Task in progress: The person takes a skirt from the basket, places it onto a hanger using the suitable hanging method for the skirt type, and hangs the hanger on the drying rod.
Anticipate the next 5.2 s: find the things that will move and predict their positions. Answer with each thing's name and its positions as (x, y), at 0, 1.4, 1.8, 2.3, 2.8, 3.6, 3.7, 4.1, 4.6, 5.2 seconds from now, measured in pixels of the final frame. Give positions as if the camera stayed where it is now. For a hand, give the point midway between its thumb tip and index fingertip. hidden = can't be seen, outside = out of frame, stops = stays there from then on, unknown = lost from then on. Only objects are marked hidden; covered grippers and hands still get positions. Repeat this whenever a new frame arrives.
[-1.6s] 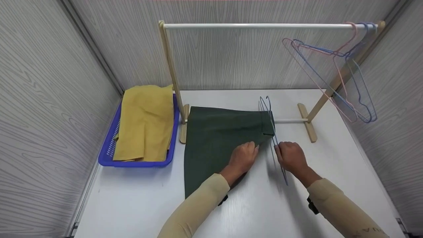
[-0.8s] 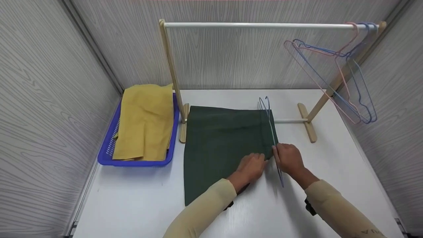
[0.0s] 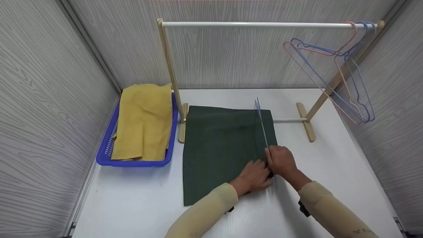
dark green skirt: (223, 149) (225, 158) (234, 162) (234, 162) (236, 161) (231, 160) (232, 161) (229, 156) stops
blue wire hanger: (266, 139) (254, 147) (254, 149) (254, 150) (254, 150) (246, 149) (244, 149) (238, 147) (230, 146) (227, 146)
left hand: (266, 170) (245, 124) (246, 126) (246, 129) (244, 130) (240, 126) (239, 126) (231, 123) (223, 120) (221, 120)
right hand: (266, 150) (256, 162) (258, 158) (265, 153) (264, 156) stops

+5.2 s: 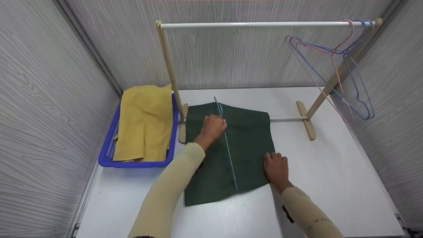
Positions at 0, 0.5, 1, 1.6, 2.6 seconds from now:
blue wire hanger: (227, 145) (233, 147) (235, 146) (239, 139) hidden
left hand: (221, 120) (230, 124) (231, 123) (233, 115) unknown
right hand: (264, 155) (264, 155) (249, 154) (236, 150) unknown

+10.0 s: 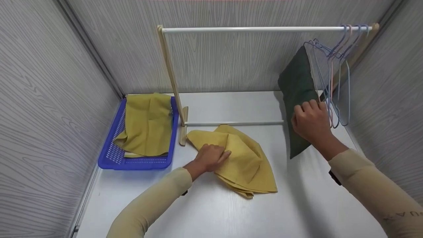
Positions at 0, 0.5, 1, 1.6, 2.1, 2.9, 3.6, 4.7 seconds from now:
mustard yellow skirt: (239, 161) (241, 161) (240, 161) (236, 161) (236, 161) (236, 162) (238, 163) (240, 171)
left hand: (222, 152) (211, 143) (204, 137) (199, 133) (197, 138) (198, 142) (203, 139) (229, 131)
right hand: (295, 110) (278, 117) (264, 131) (252, 142) (253, 147) (252, 147) (251, 147) (235, 129)

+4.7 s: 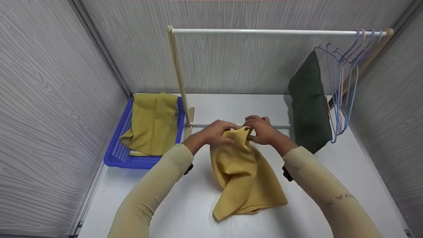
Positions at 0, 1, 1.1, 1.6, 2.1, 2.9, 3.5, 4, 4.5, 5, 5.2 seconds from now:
left hand: (234, 134) (236, 120) (237, 121) (233, 122) (231, 123) (227, 125) (223, 124) (222, 123) (220, 123) (215, 122) (214, 122)
right hand: (241, 131) (244, 120) (243, 121) (244, 122) (246, 122) (248, 123) (249, 125) (251, 126) (254, 127) (258, 124) (258, 124)

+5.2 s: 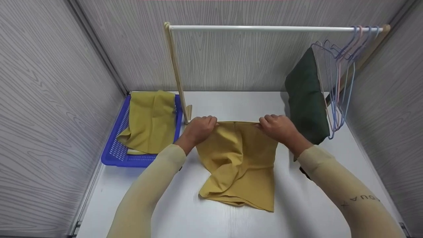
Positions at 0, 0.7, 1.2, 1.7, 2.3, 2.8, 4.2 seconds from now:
left hand: (212, 120) (211, 122) (205, 122) (206, 115) (219, 115) (230, 119) (232, 123)
right hand: (257, 121) (260, 120) (264, 121) (270, 121) (278, 125) (273, 123) (245, 119)

